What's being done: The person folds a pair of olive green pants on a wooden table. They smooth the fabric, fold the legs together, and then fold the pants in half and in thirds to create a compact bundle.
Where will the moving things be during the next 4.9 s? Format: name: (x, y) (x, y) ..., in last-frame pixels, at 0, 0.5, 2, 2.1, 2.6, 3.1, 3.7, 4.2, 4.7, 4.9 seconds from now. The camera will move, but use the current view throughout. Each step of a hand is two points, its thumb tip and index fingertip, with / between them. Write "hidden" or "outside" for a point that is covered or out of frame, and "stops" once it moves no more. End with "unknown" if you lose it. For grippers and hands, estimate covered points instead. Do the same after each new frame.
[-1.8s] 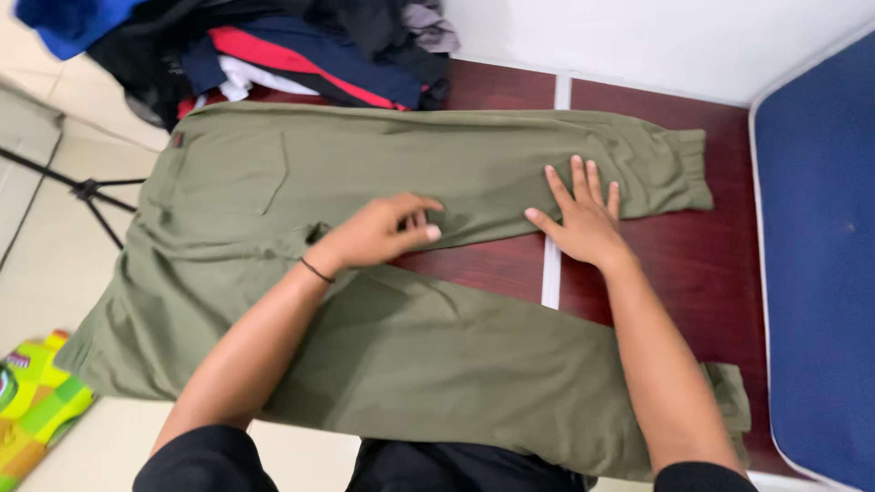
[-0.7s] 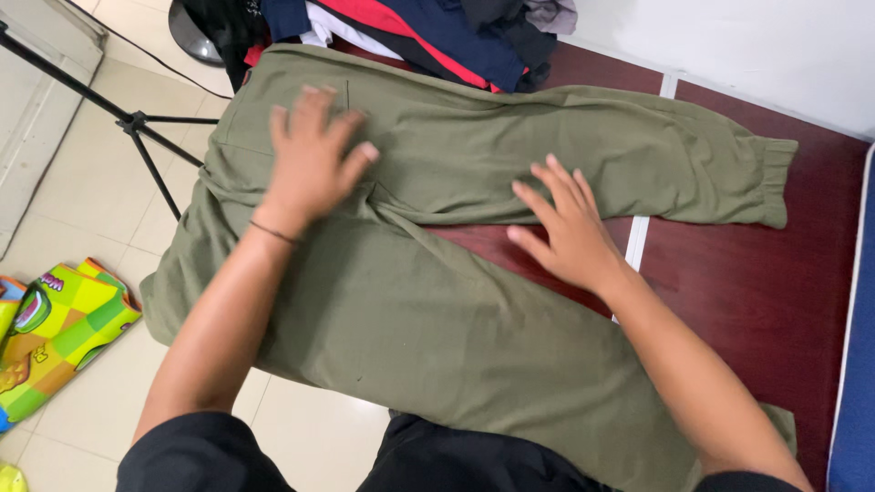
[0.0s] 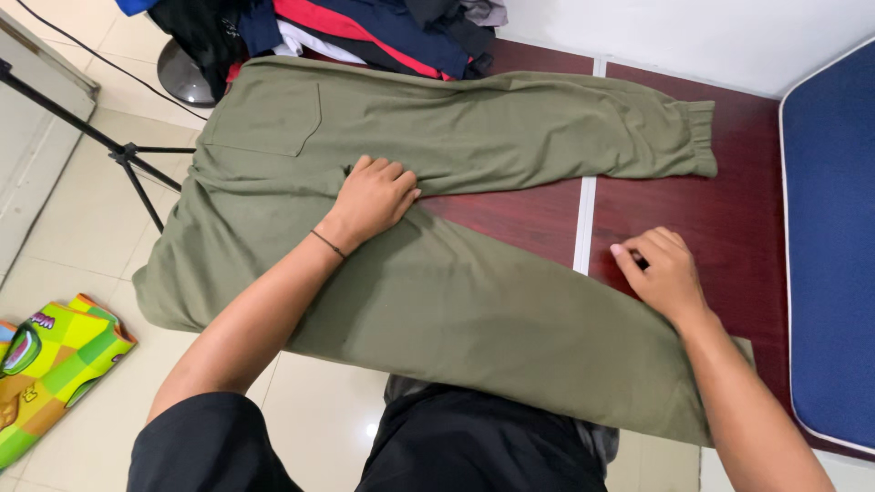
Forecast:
olive green pants: (403, 232) (418, 234) (425, 221) (434, 216) (445, 212) (423, 222) (406, 239) (404, 235) (407, 231) (399, 230)
left hand: (418, 196)/(408, 190) (397, 228)/(386, 220) (420, 252)/(422, 199) (411, 246)/(410, 192) (430, 247)/(440, 202) (355, 290)/(341, 278) (294, 331)/(285, 285) (285, 339)/(329, 307) (225, 319)/(266, 289) (201, 319)/(246, 287)
right hand: (611, 253)/(624, 256) (636, 277)/(641, 271) (495, 281)/(494, 233) (526, 282)/(535, 236) (582, 296)/(602, 254) (519, 350)/(512, 289) (582, 383)/(578, 323) (556, 406)/(525, 348) (660, 373)/(631, 333) (706, 361)/(672, 332)

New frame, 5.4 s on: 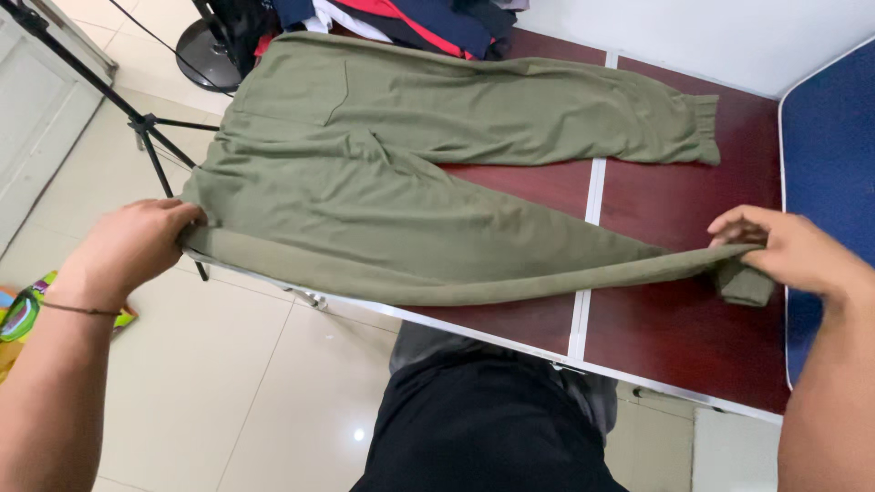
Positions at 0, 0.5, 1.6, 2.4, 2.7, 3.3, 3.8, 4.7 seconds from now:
olive green pants: (431, 184) (439, 160) (456, 136) (455, 186) (456, 190) (447, 181) (456, 182) (441, 165)
left hand: (171, 233)/(196, 225) (94, 162)/(105, 162) (359, 81)/(348, 51) (305, 106)/(298, 98) (279, 84)/(271, 83) (291, 92)/(287, 76) (438, 108)/(434, 105) (547, 130)/(539, 117)
right hand: (743, 254)/(715, 232) (780, 168)/(776, 158) (590, 117)/(600, 88) (654, 178)/(656, 171) (655, 175)/(656, 169) (654, 166)/(651, 155) (652, 153)/(649, 146) (626, 138)/(633, 127)

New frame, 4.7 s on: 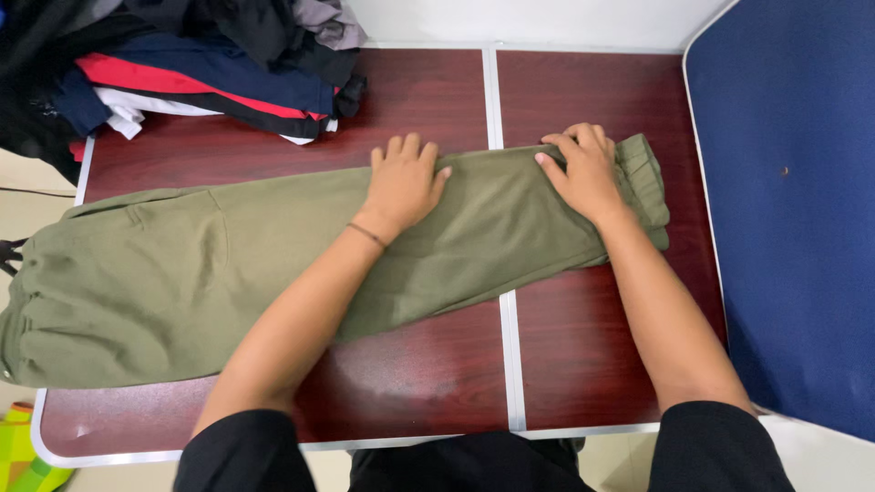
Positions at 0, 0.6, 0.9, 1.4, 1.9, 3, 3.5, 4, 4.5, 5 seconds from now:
olive green pants: (335, 249) (340, 245) (328, 247) (344, 245) (357, 242) (336, 234) (334, 238) (348, 232) stops
left hand: (446, 175)/(433, 160) (459, 151)/(453, 137) (460, 159)/(450, 151) (507, 258)/(476, 237) (518, 282)/(508, 272) (360, 299)/(370, 285) (393, 318)/(382, 303) (424, 289)/(404, 295) (413, 324)/(412, 321) (439, 313)/(442, 302)
right hand: (539, 159)/(545, 142) (580, 161)/(592, 146) (608, 152)/(649, 124) (635, 185)/(677, 181) (664, 167)/(683, 168) (675, 170)/(680, 183) (649, 186)/(669, 176) (661, 180)/(678, 169) (666, 188)/(688, 169) (646, 206)/(688, 171)

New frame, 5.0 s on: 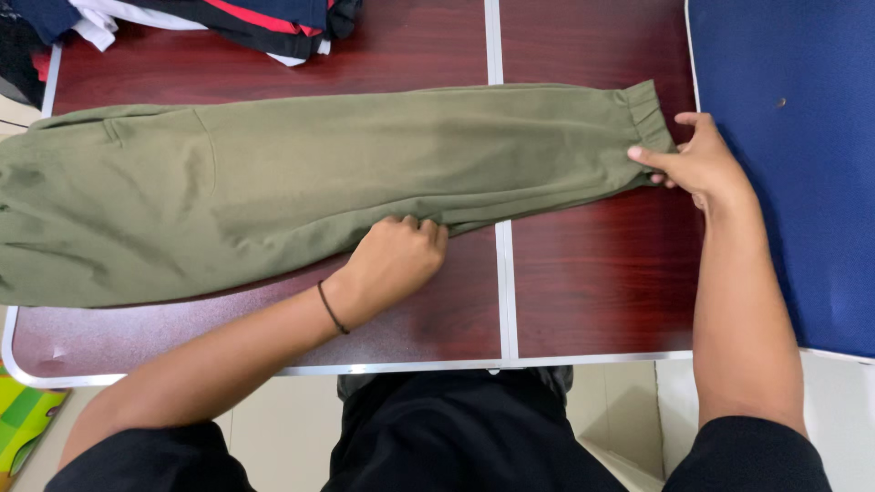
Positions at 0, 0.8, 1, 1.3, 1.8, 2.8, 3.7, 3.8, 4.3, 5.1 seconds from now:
olive green pants: (331, 174) (333, 177) (330, 179) (328, 177) (312, 181) (285, 193) (281, 200) (279, 199) (285, 198) (283, 213)
left hand: (427, 249)/(430, 239) (428, 243)/(435, 223) (417, 257)/(440, 223) (391, 262)/(407, 237) (310, 271)/(322, 248) (202, 262)/(208, 251) (192, 283)/(182, 281) (189, 289)/(180, 285) (199, 321)/(190, 321) (182, 312)/(169, 315)
right hand: (638, 151)/(682, 117) (487, 226)/(482, 202) (479, 234)/(462, 201) (497, 233)/(493, 209) (452, 242)/(449, 233) (433, 234)/(432, 230) (295, 297)/(273, 278) (275, 296)/(256, 274) (288, 284)/(281, 275) (257, 298)/(241, 286)

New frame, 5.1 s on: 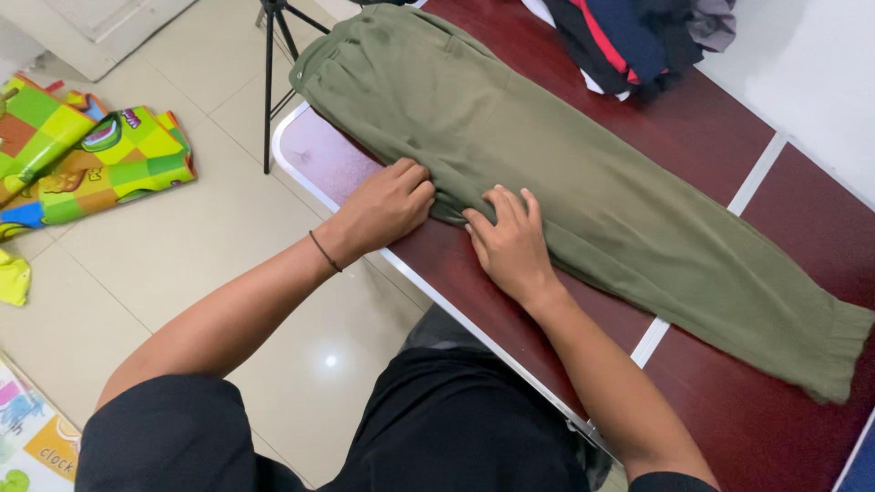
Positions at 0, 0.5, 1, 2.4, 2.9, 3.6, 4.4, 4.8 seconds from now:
left hand: (425, 204)/(420, 200) (423, 198)/(407, 194) (403, 207)/(401, 198) (411, 153)/(396, 131) (549, 153)/(555, 111) (614, 213)/(629, 158) (546, 135)/(546, 75) (590, 157)/(599, 112)
right hand: (470, 231)/(468, 215) (475, 226)/(464, 215) (473, 219)/(461, 198) (590, 241)/(596, 203) (547, 216)/(568, 164) (678, 250)/(688, 215) (782, 265)/(845, 249) (697, 229)/(739, 197)

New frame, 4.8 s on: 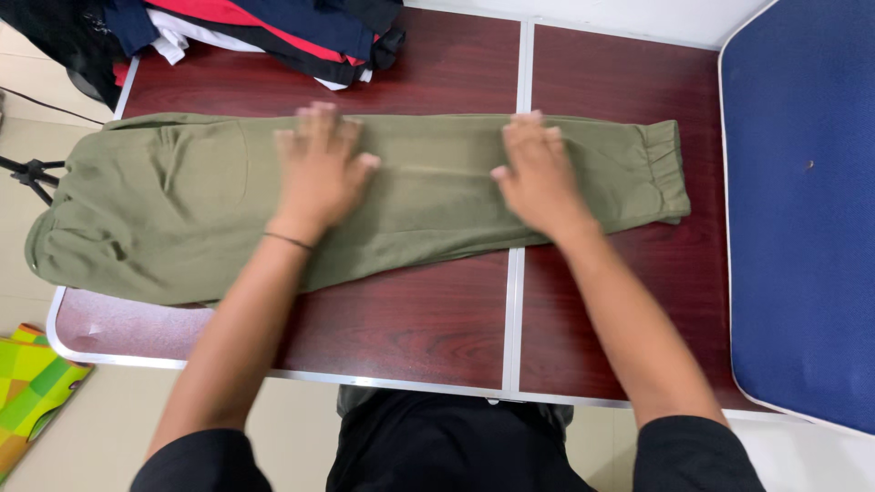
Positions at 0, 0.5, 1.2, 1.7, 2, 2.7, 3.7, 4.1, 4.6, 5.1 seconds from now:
olive green pants: (358, 198) (355, 199) (354, 199) (359, 202) (367, 209) (370, 207) (374, 203) (343, 210) (366, 205) (357, 214)
left hand: (371, 163)/(353, 120) (430, 234)/(410, 156) (374, 181)/(363, 141) (508, 133)/(506, 121) (542, 133)/(535, 126) (540, 123)/(531, 117) (562, 157)/(555, 119) (422, 178)/(418, 128) (238, 163)/(202, 115) (386, 188)/(379, 148)
right hand: (497, 171)/(512, 125) (494, 217)/(514, 147) (489, 185)/(496, 144) (634, 135)/(637, 122) (641, 130)/(643, 124) (649, 134)/(651, 118) (591, 157)/(594, 126) (586, 156)/(610, 115) (590, 152)/(606, 115) (424, 180)/(417, 149)

